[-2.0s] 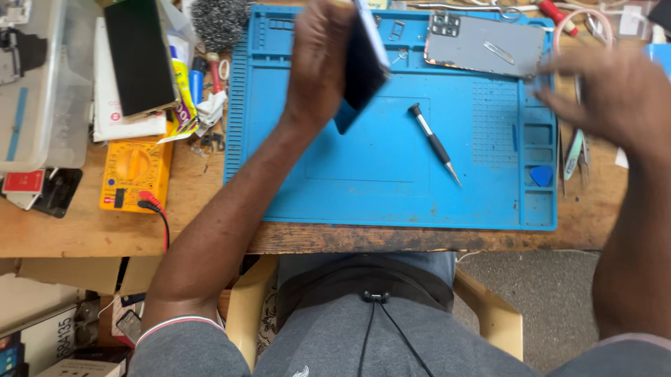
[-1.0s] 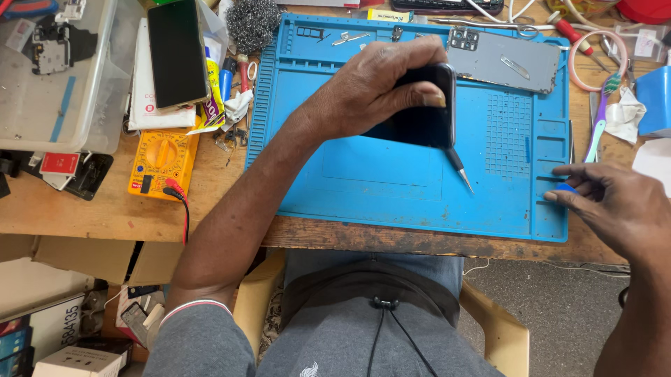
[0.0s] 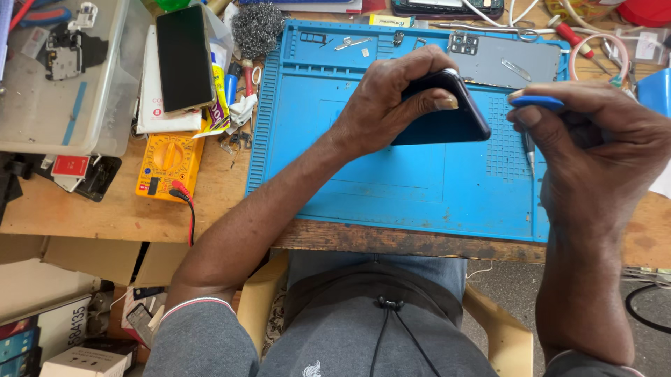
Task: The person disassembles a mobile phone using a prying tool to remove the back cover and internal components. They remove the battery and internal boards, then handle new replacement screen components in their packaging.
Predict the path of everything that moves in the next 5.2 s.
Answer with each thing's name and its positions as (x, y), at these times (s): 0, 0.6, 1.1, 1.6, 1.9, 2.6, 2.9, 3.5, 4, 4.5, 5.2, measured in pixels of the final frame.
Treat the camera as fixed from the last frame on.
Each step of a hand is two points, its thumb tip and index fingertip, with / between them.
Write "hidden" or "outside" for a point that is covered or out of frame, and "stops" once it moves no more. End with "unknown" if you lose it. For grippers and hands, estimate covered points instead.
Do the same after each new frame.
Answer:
black smartphone: (446, 115) (450, 108) (449, 103) (451, 106) (461, 131) (461, 151) (460, 149) (453, 153) (435, 145) (415, 139) (406, 132)
blue triangular pry pick: (536, 102) (494, 91) (490, 85) (494, 92) (515, 117) (536, 173) (528, 171) (487, 159) (465, 140) (430, 133) (408, 127)
left hand: (451, 107)/(457, 82) (459, 106)/(459, 80) (473, 107)/(468, 86) (478, 115)/(460, 95) (490, 145)/(482, 120) (493, 169)/(491, 149) (492, 168)/(490, 148) (451, 160)/(471, 112) (418, 144)/(415, 137) (416, 147)/(420, 132) (417, 149)/(412, 139)
right hand: (519, 104)/(536, 92) (504, 101)/(506, 98) (494, 100)/(501, 94) (497, 102)/(503, 101) (515, 114)/(515, 118) (534, 169)/(538, 172) (526, 169)/(533, 165) (485, 160)/(493, 156) (464, 142)/(469, 135) (432, 138)/(439, 131) (409, 131)/(416, 125)

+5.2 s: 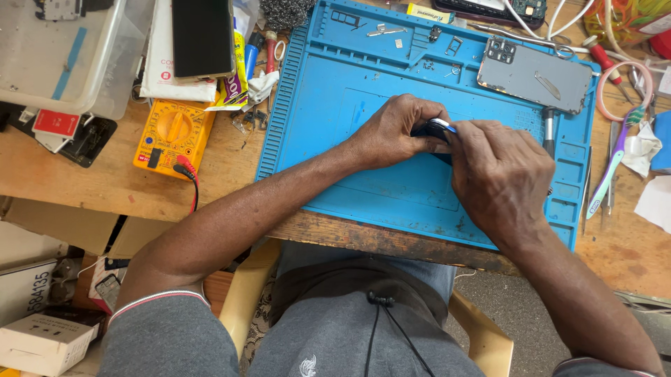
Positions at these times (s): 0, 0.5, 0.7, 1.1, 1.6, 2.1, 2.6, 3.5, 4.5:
black smartphone: (438, 134) (455, 134) (465, 130) (480, 135) (505, 144) (526, 141) (531, 144) (536, 147) (508, 131)
blue triangular pry pick: (450, 129) (479, 109) (509, 109) (532, 120) (544, 126) (598, 138) (609, 144) (585, 149) (546, 128)
left hand: (448, 153)/(443, 142) (463, 138)/(464, 116) (474, 126)/(474, 102) (497, 140)/(498, 118) (526, 155)/(517, 127) (549, 156)/(542, 135) (548, 158)/(548, 140) (552, 171)/(553, 145) (540, 155)/(528, 136)
right hand: (448, 134)/(458, 128) (480, 121)/(485, 112) (512, 118)/(515, 115) (530, 125)/(534, 130) (548, 130)/(562, 125) (604, 148)/(605, 143) (609, 139)/(616, 151) (585, 152)/(599, 148) (550, 128)/(567, 122)

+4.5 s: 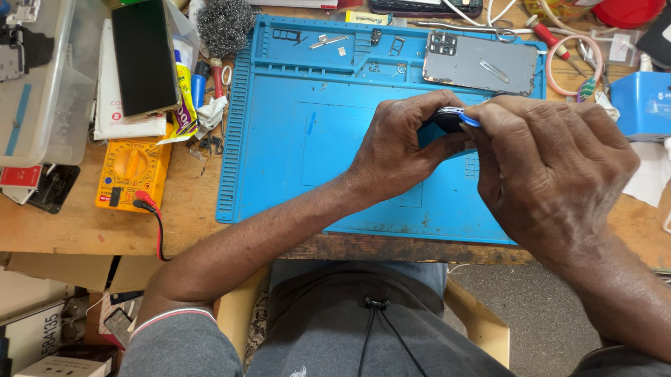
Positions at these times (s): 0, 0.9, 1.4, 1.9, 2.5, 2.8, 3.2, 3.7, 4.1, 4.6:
black smartphone: (446, 126) (394, 118) (388, 119) (388, 122) (388, 122) (386, 125) (374, 125) (363, 124) (363, 122) (370, 128)
blue triangular pry pick: (469, 120) (459, 107) (450, 110) (448, 108) (428, 107) (408, 114) (400, 113) (369, 114) (335, 118) (403, 71)
left hand: (480, 144)/(465, 127) (394, 116)/(391, 106) (383, 120)/(386, 112) (388, 123)/(394, 110) (387, 125)/(388, 116) (390, 131)/(385, 115) (356, 132)/(357, 123) (349, 136)/(347, 120) (350, 136)/(347, 122) (350, 142)/(345, 122)
right hand: (473, 121)/(486, 113) (454, 107)/(461, 115) (445, 113)/(449, 116) (443, 108)/(449, 112) (427, 113)/(438, 109) (407, 115)/(421, 114) (402, 112)/(411, 115) (371, 115)/(385, 111) (342, 116)/(352, 109) (402, 85)/(397, 68)

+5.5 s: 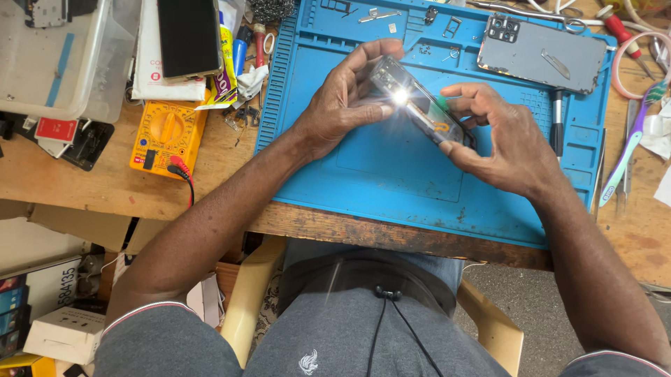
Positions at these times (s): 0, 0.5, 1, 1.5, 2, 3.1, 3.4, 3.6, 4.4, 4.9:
black smartphone: (421, 105) (427, 106) (400, 117) (389, 118) (402, 114) (390, 125) (379, 124) (388, 126) (399, 118) (400, 112)
thin dark phone midframe: (421, 105) (427, 106) (400, 117) (389, 118) (402, 114) (390, 125) (379, 124) (388, 126) (399, 118) (400, 112)
left hand: (391, 116)/(398, 46) (406, 89)/(399, 33) (368, 133)/(385, 49) (358, 139)/(376, 76) (370, 123)/(382, 71) (347, 152)/(377, 81) (342, 145)/(368, 80) (348, 142)/(373, 82) (350, 143)/(365, 90) (364, 95)/(366, 85)
right hand: (444, 150)/(448, 94) (442, 141)/(455, 75) (413, 161)/(425, 86) (402, 160)/(409, 93) (416, 148)/(425, 83) (402, 166)/(411, 98) (393, 164)/(393, 95) (401, 161)/(397, 93) (404, 151)/(404, 84) (421, 138)/(431, 117)

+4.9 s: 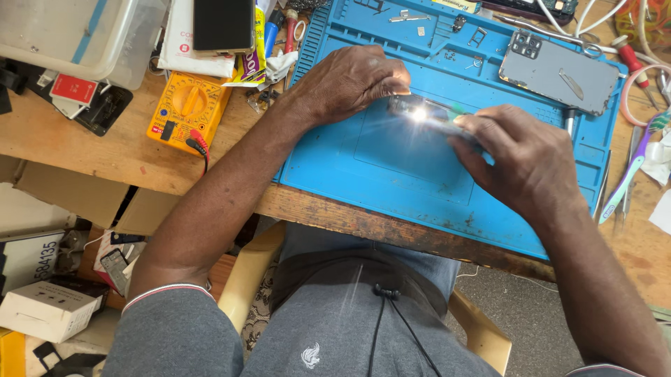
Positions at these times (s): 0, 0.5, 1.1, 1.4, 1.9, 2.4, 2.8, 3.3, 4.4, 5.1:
black smartphone: (435, 114) (438, 98) (433, 94) (448, 106) (447, 107) (452, 111) (449, 118) (446, 129) stops
thin dark phone midframe: (435, 114) (438, 95) (428, 84) (448, 104) (447, 102) (447, 111) (446, 118) (446, 127) (445, 120) (446, 121)
left hand: (404, 93)/(400, 84) (406, 101)/(406, 82) (406, 101)/(399, 87) (410, 103)/(403, 86) (406, 104)/(395, 85) (406, 110)/(408, 66) (397, 103)/(396, 80) (390, 117)/(405, 103) (384, 145)/(420, 79) (393, 140)/(419, 83)
right hand: (452, 143)/(467, 122) (463, 100)/(464, 97) (436, 90)/(428, 70) (413, 82)/(399, 71) (410, 84)/(415, 82) (401, 72)/(394, 60) (399, 99)/(388, 88) (455, 172)/(465, 94) (449, 178)/(470, 97) (453, 173)/(479, 95)

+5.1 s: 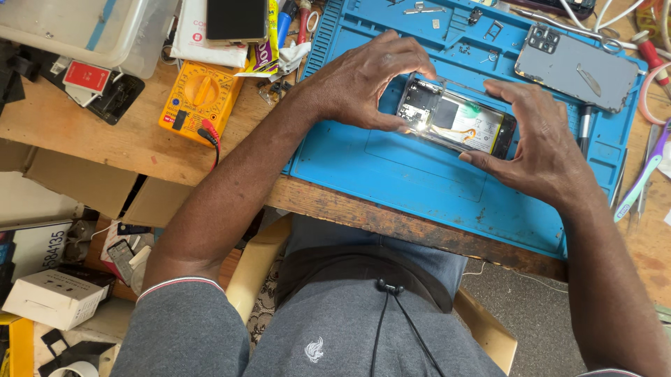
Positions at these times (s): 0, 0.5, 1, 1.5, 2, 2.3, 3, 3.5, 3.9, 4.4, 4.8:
black smartphone: (456, 118) (453, 121) (439, 114) (435, 115) (444, 123) (442, 125) (450, 128) stops
thin dark phone midframe: (456, 115) (458, 95) (436, 108) (433, 109) (440, 116) (438, 116) (443, 117) (449, 112) (444, 112) (440, 111) (446, 109)
left hand: (401, 135)/(429, 76) (410, 107)/(419, 62) (384, 139)/(425, 81) (386, 136)/(424, 82) (391, 141)/(429, 83) (393, 149)/(430, 82) (415, 140)/(440, 66) (433, 92)/(448, 64) (428, 68)/(452, 46) (436, 83)/(451, 53) (429, 85)/(446, 31)
right hand: (461, 168)/(490, 89) (473, 143)/(472, 145) (448, 127)/(454, 89) (444, 128)/(448, 80) (439, 113)/(451, 64) (445, 111)/(450, 55) (453, 84)/(464, 24) (467, 83)/(477, 33) (460, 91)/(469, 53) (450, 97)/(460, 60) (460, 163)/(470, 73)

